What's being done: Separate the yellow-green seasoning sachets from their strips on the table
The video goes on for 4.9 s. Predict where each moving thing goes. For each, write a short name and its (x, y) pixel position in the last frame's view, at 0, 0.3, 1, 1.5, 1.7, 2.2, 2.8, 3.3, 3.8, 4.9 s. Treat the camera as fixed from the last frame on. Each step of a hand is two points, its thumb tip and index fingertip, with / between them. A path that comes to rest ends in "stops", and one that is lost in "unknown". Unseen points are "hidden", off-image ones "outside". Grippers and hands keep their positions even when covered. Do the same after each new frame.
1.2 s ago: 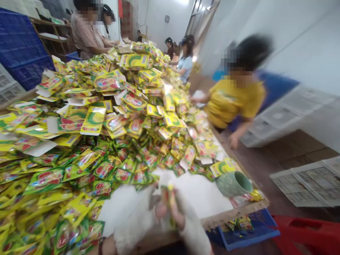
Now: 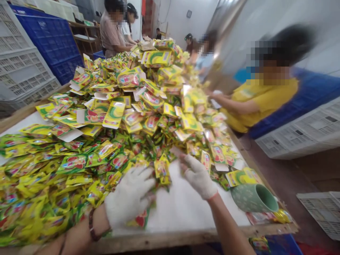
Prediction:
bunch of yellow-green sachets: (162, 170) (162, 170) (168, 170) (165, 162) (163, 159) (164, 162) (165, 165) (168, 167) (166, 170) (161, 180)
left hand: (150, 191)/(152, 188) (141, 166)/(143, 167) (166, 167)/(166, 169) (164, 162)/(161, 161) (163, 161)/(160, 160) unknown
right hand: (181, 167)/(179, 156) (180, 172)/(177, 173) (175, 157)/(175, 148) (164, 169)/(164, 157) (163, 164)/(159, 157) unknown

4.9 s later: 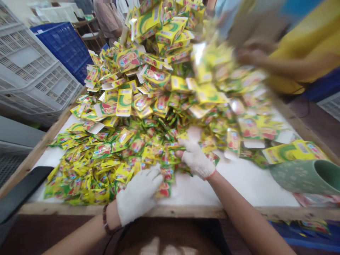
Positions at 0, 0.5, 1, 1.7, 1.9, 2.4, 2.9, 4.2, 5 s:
small yellow-green carton: (160, 190) (158, 160) (168, 160) (171, 157) (172, 157) (170, 156) (170, 163) (165, 190) (158, 186)
left hand: (152, 194)/(161, 181) (152, 167)/(153, 154) (162, 162)/(168, 150) (165, 161)/(170, 146) (167, 161)/(171, 147) (164, 160)/(169, 143) (173, 161)/(173, 154) (164, 175)/(166, 177) (164, 178)/(173, 177)
right hand: (173, 153)/(173, 147) (179, 146)/(180, 143) (180, 151)/(177, 151) (183, 147)/(178, 148) (186, 148)/(179, 148) (182, 150)/(179, 148) (174, 157)/(176, 160) (172, 177)/(169, 179) (183, 172)/(179, 171)

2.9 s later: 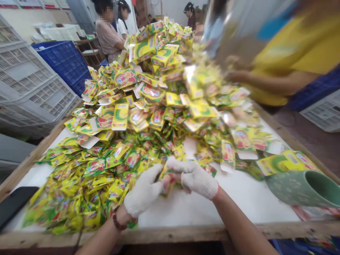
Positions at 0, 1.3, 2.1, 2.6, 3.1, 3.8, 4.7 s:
small yellow-green carton: (167, 180) (161, 212) (153, 208) (162, 216) stops
bunch of yellow-green sachets: hidden hidden hidden (170, 177) (170, 186) (179, 181) (196, 188)
left hand: (170, 178)/(170, 169) (161, 193)/(163, 195) (162, 196)/(171, 194) (151, 171)/(153, 170) (168, 179)/(162, 181) (174, 172)/(174, 168) (180, 175)/(178, 156)
right hand: (171, 173)/(173, 176) (169, 195)/(167, 198) (181, 188)/(177, 188) (189, 180)/(177, 172) (172, 180)/(175, 186) (195, 127)/(199, 124) (198, 186)/(187, 183)

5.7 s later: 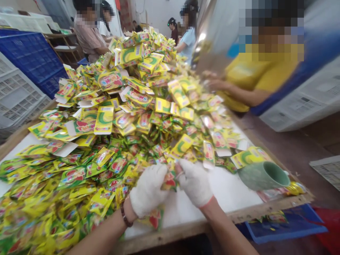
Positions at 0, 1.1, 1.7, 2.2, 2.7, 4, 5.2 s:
small yellow-green carton: (170, 178) (179, 189) (183, 201) (183, 204) (182, 207) (150, 215) (150, 215)
bunch of yellow-green sachets: hidden hidden hidden hidden hidden (177, 180) (184, 175)
left hand: (166, 183)/(169, 169) (173, 183)/(171, 174) (182, 189)/(182, 177) (182, 190)/(181, 193) (173, 201)/(180, 203) (167, 169)/(157, 172) (177, 162)/(176, 167)
right hand: (177, 165)/(178, 173) (190, 180)/(188, 175) (192, 188)/(190, 186) (189, 189)/(188, 192) (188, 197)/(186, 204) (181, 179)/(177, 176) (181, 173)/(181, 170)

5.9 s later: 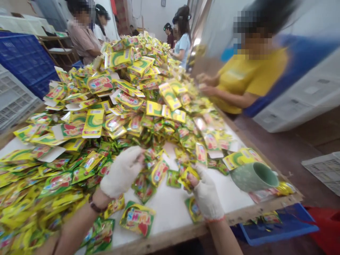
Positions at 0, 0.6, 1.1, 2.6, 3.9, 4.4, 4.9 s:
small yellow-green carton: (158, 171) (160, 184) (161, 184) (161, 187) hidden hidden (166, 210)
bunch of yellow-green sachets: (189, 178) (181, 182) (174, 177) (171, 180) hidden hidden hidden
left hand: (147, 162)/(151, 157) (153, 192)/(159, 171) (156, 188)/(160, 174) (154, 193)/(162, 178) unknown
right hand: (188, 172)/(188, 169) (178, 178)/(178, 174) (174, 177)/(174, 170) (173, 185)/(173, 188) unknown

